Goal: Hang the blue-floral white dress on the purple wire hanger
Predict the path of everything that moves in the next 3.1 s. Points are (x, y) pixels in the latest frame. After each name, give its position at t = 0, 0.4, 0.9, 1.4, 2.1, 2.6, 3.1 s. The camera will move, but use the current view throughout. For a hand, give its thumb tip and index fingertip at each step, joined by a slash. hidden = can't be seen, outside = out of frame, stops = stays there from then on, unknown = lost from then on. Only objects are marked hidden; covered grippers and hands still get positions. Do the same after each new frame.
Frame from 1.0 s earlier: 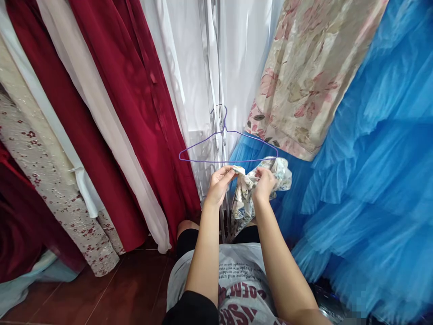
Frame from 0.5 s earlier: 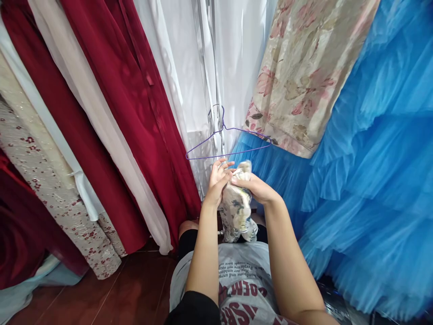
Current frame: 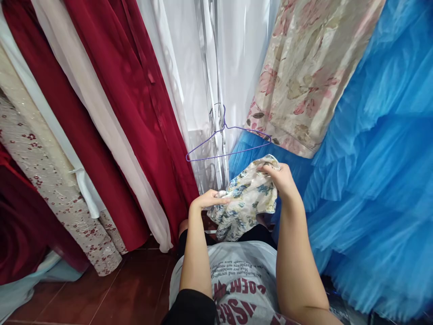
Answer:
blue-floral white dress: (244, 200) (237, 199) (217, 186) (222, 189) (227, 190) (233, 184) (225, 184)
left hand: (230, 202)/(224, 205) (211, 197)/(207, 199) (188, 153)/(190, 151) (186, 157)/(189, 159) (196, 140)/(198, 143) (187, 144)/(187, 151) (181, 160)/(182, 160)
right hand: (258, 168)/(261, 170) (257, 165)/(262, 168) (241, 155)/(240, 154) (245, 158)/(250, 164) (259, 157)/(274, 139) (258, 130)/(257, 143) (273, 145)/(264, 152)

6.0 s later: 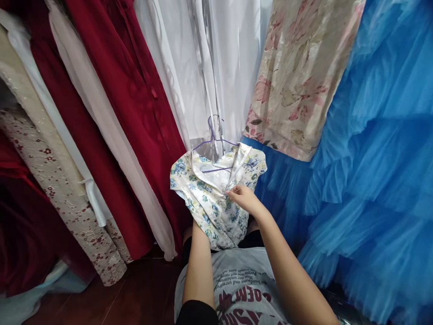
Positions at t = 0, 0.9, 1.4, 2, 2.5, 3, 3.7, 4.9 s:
blue-floral white dress: (218, 198) (219, 195) (221, 189) (221, 189) (222, 187) (224, 192) (222, 191) (244, 197)
right hand: (226, 192)/(231, 196) (225, 198)/(229, 204) (227, 201)/(230, 205) (227, 199)/(232, 205) (222, 161)/(225, 165) (221, 151)/(224, 155) (220, 153)/(226, 161) (262, 179)/(266, 187)

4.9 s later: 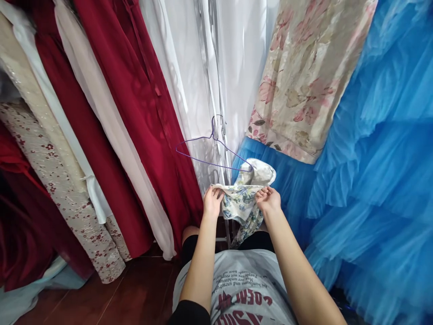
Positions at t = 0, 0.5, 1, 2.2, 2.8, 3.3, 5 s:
blue-floral white dress: (246, 199) (231, 217) (253, 217) (235, 194) (229, 192) stops
purple wire hanger: (214, 152) (214, 152) (214, 152) (214, 152) (214, 152) (214, 152) (221, 144)
left hand: (212, 184)/(214, 187) (228, 180)/(230, 179) (241, 224)/(235, 225) (214, 179)/(214, 179) (224, 180)/(221, 181) (182, 175)/(186, 175) (198, 150)/(195, 160)
right hand: (265, 181)/(269, 189) (232, 183)/(220, 185) (266, 190)/(265, 194) (244, 161)/(245, 162) (225, 152)/(227, 155) (238, 149)/(239, 149) (269, 153)/(259, 159)

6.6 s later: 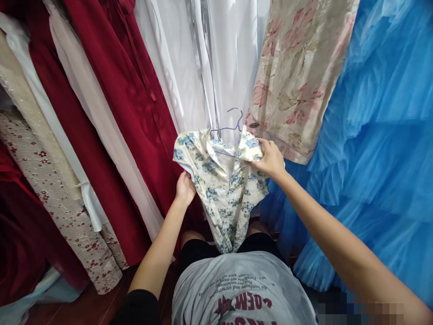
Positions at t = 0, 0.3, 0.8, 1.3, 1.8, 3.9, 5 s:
blue-floral white dress: (223, 185) (220, 184) (227, 191) (226, 190) (230, 188) (238, 191) (251, 225)
purple wire hanger: (230, 138) (219, 140) (225, 154) stops
right hand: (246, 160)/(255, 140) (233, 161)/(241, 137) (247, 173)/(246, 176) (231, 199)/(234, 206) (232, 206)/(235, 212) (247, 181)/(249, 187) unknown

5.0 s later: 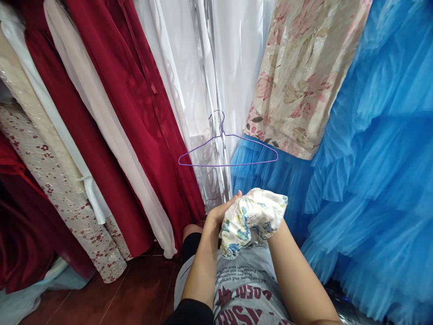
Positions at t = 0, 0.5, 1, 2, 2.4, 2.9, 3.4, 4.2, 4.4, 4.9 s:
blue-floral white dress: (252, 219) (246, 214) (256, 221) (215, 191) (220, 192) (221, 192) (213, 191) (229, 191) (231, 187) (226, 188)
left hand: (242, 194)/(253, 198) (212, 189)/(212, 175) (220, 221)/(222, 210) (170, 169)/(174, 166) (174, 169)/(179, 166) (178, 162)/(185, 160) (205, 144)/(202, 138) (199, 143)/(200, 149) (197, 141)/(197, 149) (207, 138)/(205, 137)

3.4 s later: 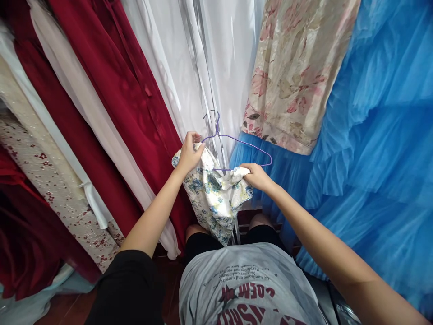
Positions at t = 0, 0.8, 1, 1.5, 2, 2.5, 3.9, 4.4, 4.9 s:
blue-floral white dress: (212, 191) (228, 190) (230, 186) (225, 188) (226, 188) (228, 187) hidden hidden (217, 191)
purple wire hanger: (223, 151) (222, 146) (219, 143) (218, 144) (219, 143) (219, 143) hidden hidden (211, 150)
left hand: (202, 145)/(198, 139) (196, 144)/(198, 150) (193, 142)/(194, 150) (204, 138)/(202, 137) (202, 143)/(205, 147) (200, 147)/(198, 150) unknown
right hand: (244, 176)/(237, 177) (269, 156)/(266, 155) (266, 146)/(262, 147) (241, 146)/(238, 153) (244, 142)/(245, 138) (250, 143)/(252, 148) (238, 192)/(229, 197) (238, 195)/(230, 204) (225, 201)/(230, 206)

